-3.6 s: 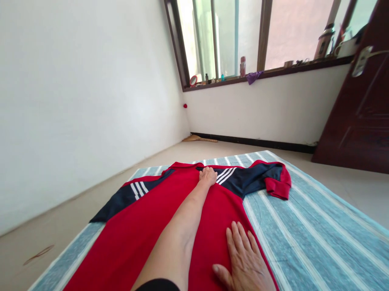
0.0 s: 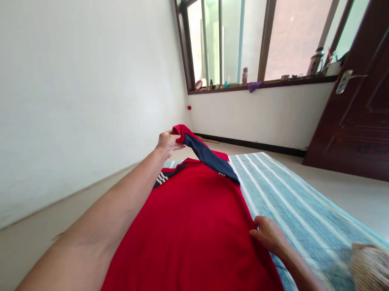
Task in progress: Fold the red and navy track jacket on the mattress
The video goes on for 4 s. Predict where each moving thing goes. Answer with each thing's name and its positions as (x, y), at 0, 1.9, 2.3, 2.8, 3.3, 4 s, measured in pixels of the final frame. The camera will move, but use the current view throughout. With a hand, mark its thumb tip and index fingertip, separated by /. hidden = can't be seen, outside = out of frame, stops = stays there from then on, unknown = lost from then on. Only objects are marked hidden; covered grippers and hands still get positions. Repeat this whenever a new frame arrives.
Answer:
red and navy track jacket: (188, 218) (170, 249) (167, 250) (174, 243) (173, 234) (171, 224)
left hand: (182, 138)/(182, 133) (140, 200)/(137, 196) (197, 220)/(196, 224) (214, 209)/(212, 216) (219, 206)/(218, 206) (214, 200)/(211, 199)
right hand: (255, 231)/(255, 232) (211, 289)/(207, 290) outside outside outside outside/(200, 282)

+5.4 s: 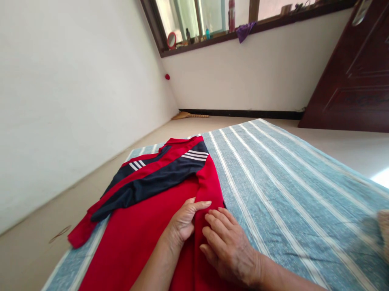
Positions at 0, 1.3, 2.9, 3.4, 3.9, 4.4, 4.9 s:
red and navy track jacket: (159, 213) (160, 219) (162, 222) (162, 222) (162, 222) (157, 216) (155, 216)
left hand: (212, 204)/(201, 204) (209, 202)/(217, 202) outside outside unknown
right hand: (203, 245)/(200, 234) (203, 246)/(204, 219) (204, 242)/(207, 219) (205, 239)/(205, 221) (200, 228)/(199, 229) (198, 228)/(197, 218) (193, 229)/(194, 210)

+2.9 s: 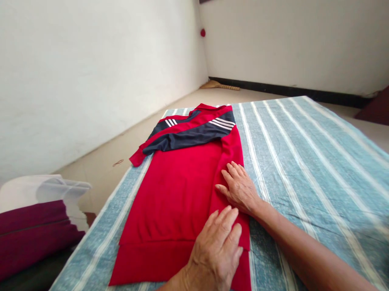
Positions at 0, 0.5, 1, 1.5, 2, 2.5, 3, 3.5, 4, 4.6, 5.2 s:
red and navy track jacket: (186, 170) (186, 170) (186, 170) (180, 163) (179, 162) (179, 160) (179, 159) (179, 159) (188, 165) stops
left hand: (235, 245)/(239, 228) (233, 237)/(238, 224) unknown
right hand: (217, 185)/(221, 173) (218, 184)/(219, 173) (215, 177)/(214, 177) (213, 177)/(213, 170) (209, 176)/(211, 164) (208, 176)/(211, 164) (211, 177)/(210, 162) (228, 167)/(222, 172) (228, 111)/(225, 109) (226, 112)/(224, 112) (225, 114)/(225, 114)

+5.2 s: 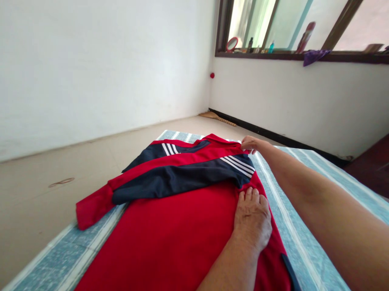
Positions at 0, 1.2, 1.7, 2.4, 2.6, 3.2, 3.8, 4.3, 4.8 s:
left hand: (265, 210)/(263, 200) (265, 207)/(263, 196) (273, 208)/(266, 197) stops
right hand: (242, 153)/(241, 152) (247, 144)/(249, 142) (250, 143)/(251, 143) (249, 148)/(248, 144) (247, 150)/(250, 142) (246, 149)/(246, 149) (244, 148)/(246, 149) (238, 148)/(236, 148) (242, 148)/(238, 148)

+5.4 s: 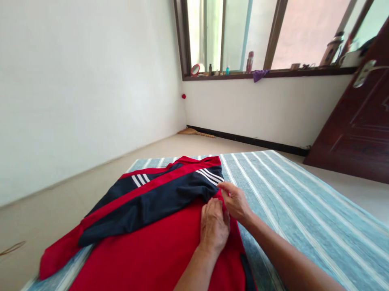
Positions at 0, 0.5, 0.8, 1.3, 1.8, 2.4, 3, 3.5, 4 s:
red and navy track jacket: (163, 236) (157, 235) (157, 230) (158, 227) (161, 225) (160, 224) (160, 225) (160, 234) (160, 234)
left hand: (223, 211)/(224, 204) (205, 182)/(208, 185) (204, 168)/(199, 166) (195, 168)/(193, 167) (218, 159)/(212, 161) (212, 164)/(212, 161) (210, 163)/(211, 160) (220, 171)/(220, 172) (223, 177)/(221, 173)
right hand: (223, 191)/(215, 189) (217, 200)/(212, 201) stops

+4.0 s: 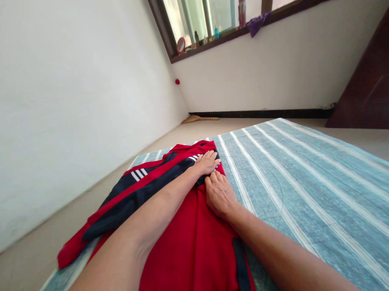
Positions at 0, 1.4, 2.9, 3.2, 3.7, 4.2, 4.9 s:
red and navy track jacket: (167, 214) (167, 214) outside outside stops
left hand: (219, 160)/(218, 156) (239, 283)/(225, 239) unknown
right hand: (209, 187)/(207, 186) (211, 185)/(211, 186) (233, 254)/(223, 238) outside/(222, 285) outside/(222, 286) outside/(228, 286) outside

